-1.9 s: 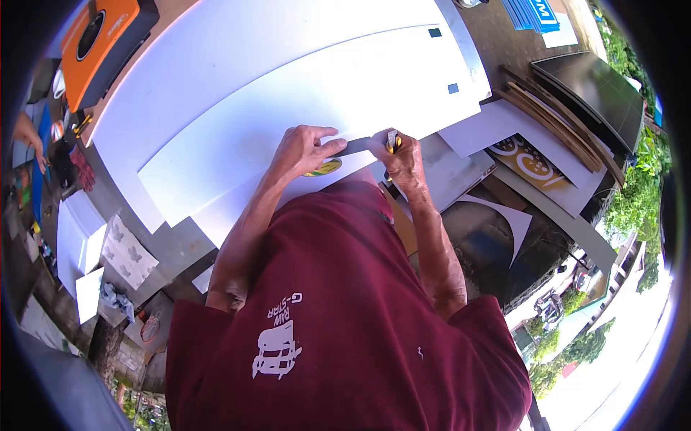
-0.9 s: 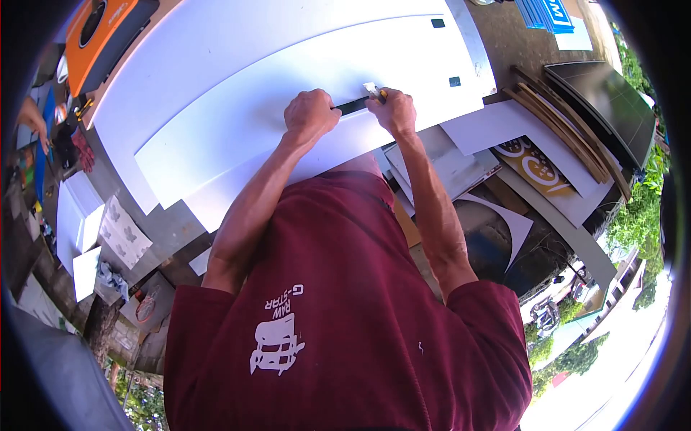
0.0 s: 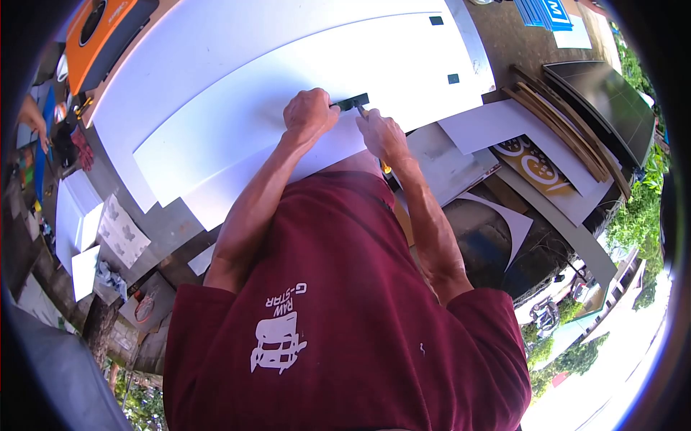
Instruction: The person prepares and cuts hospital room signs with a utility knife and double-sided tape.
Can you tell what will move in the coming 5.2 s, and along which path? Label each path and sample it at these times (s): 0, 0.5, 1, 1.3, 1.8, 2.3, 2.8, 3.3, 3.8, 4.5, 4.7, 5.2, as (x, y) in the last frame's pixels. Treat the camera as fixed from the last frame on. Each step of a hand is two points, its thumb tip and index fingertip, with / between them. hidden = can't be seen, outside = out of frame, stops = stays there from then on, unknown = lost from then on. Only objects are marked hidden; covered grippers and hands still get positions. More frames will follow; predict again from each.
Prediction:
double-sided tape roll with yellow-green core: (324, 116) (320, 114) (299, 110) (290, 91) (296, 59) (294, 53) (295, 52) (295, 52) (294, 51) (248, 86) (216, 130) (209, 156)
yellow and black utility knife: (375, 140) (379, 152) (360, 108) (357, 80) (360, 36) (351, 32) (348, 31) (342, 30) (343, 69) (359, 54) (336, 26) (255, 136)
left hand: (335, 110)/(326, 110) (326, 107)/(321, 108) (318, 102)/(311, 105) (312, 84)/(306, 90) (310, 46)/(303, 47) (299, 44)/(293, 50) (298, 44)/(292, 48) (300, 46)/(292, 53) (297, 48)/(294, 49) (266, 60)/(260, 66) (216, 110)/(218, 111) (219, 149)/(223, 145)
right hand: (359, 120)/(372, 125) (361, 131)/(372, 135) (336, 96)/(340, 98) (334, 79)/(339, 82) (342, 38)/(349, 43) (333, 39)/(345, 41) (332, 38)/(348, 41) (322, 45)/(352, 36) (326, 53)/(339, 62) (336, 49)/(352, 62) (320, 41)/(342, 45) (230, 140)/(237, 138)

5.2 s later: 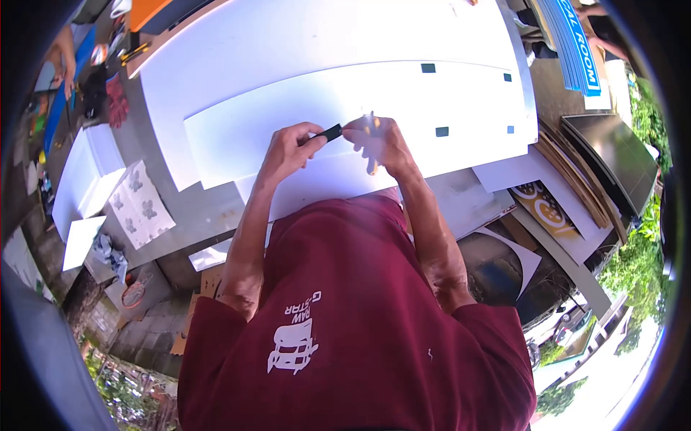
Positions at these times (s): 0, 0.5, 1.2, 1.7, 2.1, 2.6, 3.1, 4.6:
double-sided tape roll with yellow-green core: (306, 143) (271, 140) (270, 116) (285, 92) (285, 90) (286, 90) (286, 88) (271, 152)
yellow and black utility knife: (373, 138) (323, 138) (331, 91) (333, 73) (331, 71) (331, 72) (331, 84) (315, 147)
left hand: (323, 139)/(323, 136) (288, 139)/(289, 137) (285, 99)/(284, 101) (290, 85)/(287, 86) (287, 83)/(287, 82) (289, 82)/(286, 82) (294, 82)/(285, 82) (284, 154)/(284, 142)
right hand: (346, 133)/(347, 134) (297, 137)/(302, 138) (309, 91)/(313, 92) (318, 81)/(326, 84) (316, 80)/(325, 82) (315, 80)/(332, 83) (314, 82)/(331, 88) (292, 148)/(300, 150)

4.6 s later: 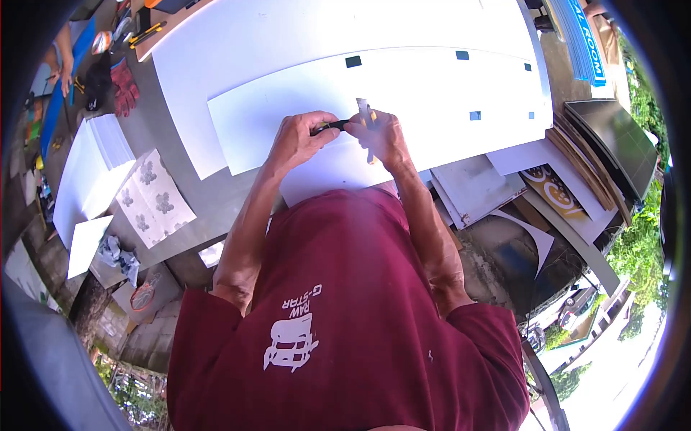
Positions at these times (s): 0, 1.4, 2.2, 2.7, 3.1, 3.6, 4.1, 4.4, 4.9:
double-sided tape roll with yellow-green core: (321, 130) (330, 144) (334, 140) (335, 140) (334, 140) (333, 138) (325, 140) (295, 159) (304, 177)
yellow and black utility knife: (369, 125) (388, 126) (384, 121) (377, 121) (386, 120) (375, 160) (380, 180) (374, 124) (353, 157)
left hand: (337, 132)/(334, 120) (345, 136)/(336, 136) (344, 134)/(336, 134) (340, 136)/(335, 135) (342, 135)/(335, 135) (344, 134)/(337, 131) (337, 134)/(329, 134) (310, 158)/(304, 157) (319, 173)/(315, 166)
right hand: (346, 125)/(352, 129) (372, 131)/(378, 133) (371, 129)/(378, 128) (365, 127)/(381, 129) (368, 122)/(389, 126) (365, 148)/(376, 155) (365, 164)/(374, 169) (357, 133)/(374, 137) (332, 166)/(337, 163)

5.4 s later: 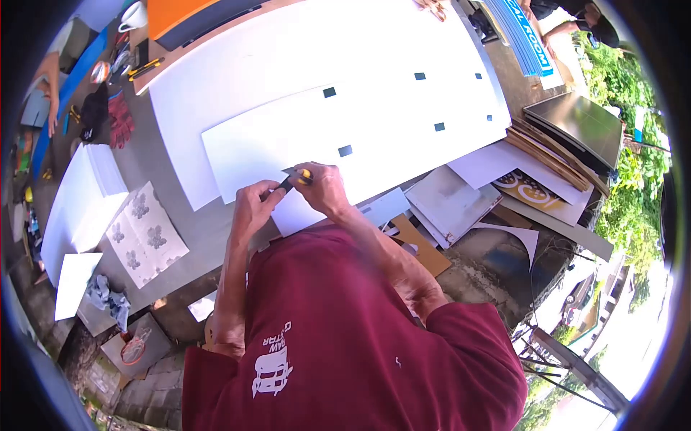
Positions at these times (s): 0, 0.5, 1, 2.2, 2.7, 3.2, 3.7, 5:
double-sided tape roll with yellow-green core: (269, 195) (207, 212) (185, 167) (192, 147) (192, 146) (193, 146) (194, 149) (183, 191)
yellow and black utility knife: (303, 176) (241, 185) (233, 144) (229, 119) (221, 120) (222, 136) (220, 165) (233, 124)
left hand: (283, 191)/(280, 188) (211, 197)/(208, 193) (194, 161)/(193, 160) (195, 142)/(195, 139) (195, 140)/(195, 138) (197, 140)/(194, 141) (198, 142)/(195, 142) (186, 180)/(189, 182)
right hand: (293, 180)/(297, 173) (222, 194)/(225, 191) (214, 147)/(219, 148) (220, 132)/(229, 129) (209, 134)/(229, 117) (215, 143)/(228, 144) (211, 162)/(223, 171) (215, 123)/(232, 132)

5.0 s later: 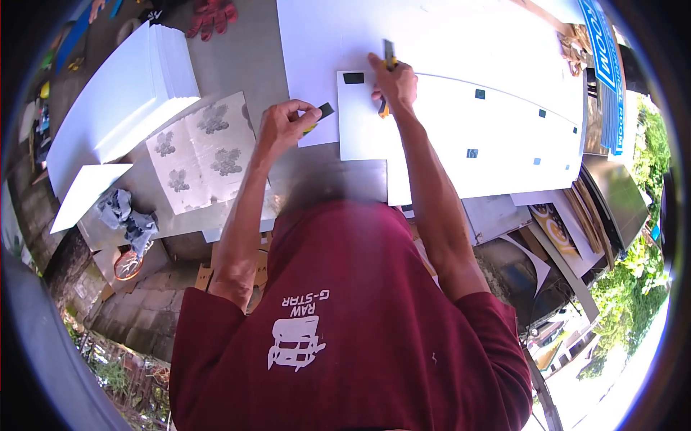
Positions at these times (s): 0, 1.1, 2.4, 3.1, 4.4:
double-sided tape roll with yellow-green core: (306, 123) (335, 153) (325, 156) stops
yellow and black utility knife: (389, 73) (400, 181) (374, 143) (371, 143) (375, 175)
left hand: (318, 113)/(315, 114) (356, 183)/(345, 136) (340, 154)/(331, 150) stops
right hand: (368, 61)/(380, 78) (377, 175)/(378, 169) (362, 150)/(368, 146) (361, 151)/(367, 144) (365, 167)/(374, 165)

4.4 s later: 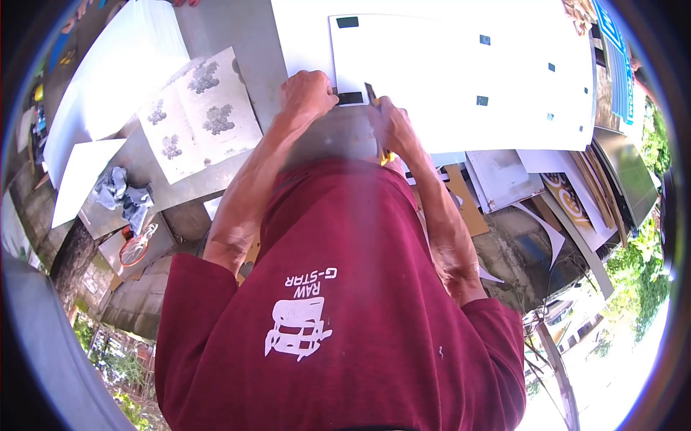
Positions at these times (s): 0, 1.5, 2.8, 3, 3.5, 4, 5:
double-sided tape roll with yellow-green core: (321, 100) (281, 107) (279, 33) stops
yellow and black utility knife: (378, 121) (385, 125) (520, 39) (514, 17) (527, 28) stops
left hand: (333, 98)/(325, 97) (235, 68)/(287, 63) (288, 49)/(273, 21) (341, 70)/(314, 44) (357, 91)/(326, 74) (340, 92)/(324, 89) (316, 93)/(308, 92)
right hand: (366, 111)/(376, 110) (362, 106)/(364, 107) (526, 45)/(523, 32) (523, 20)/(517, 10) (551, 91)/(553, 86) (576, 153)/(578, 150) (581, 127)/(579, 126)

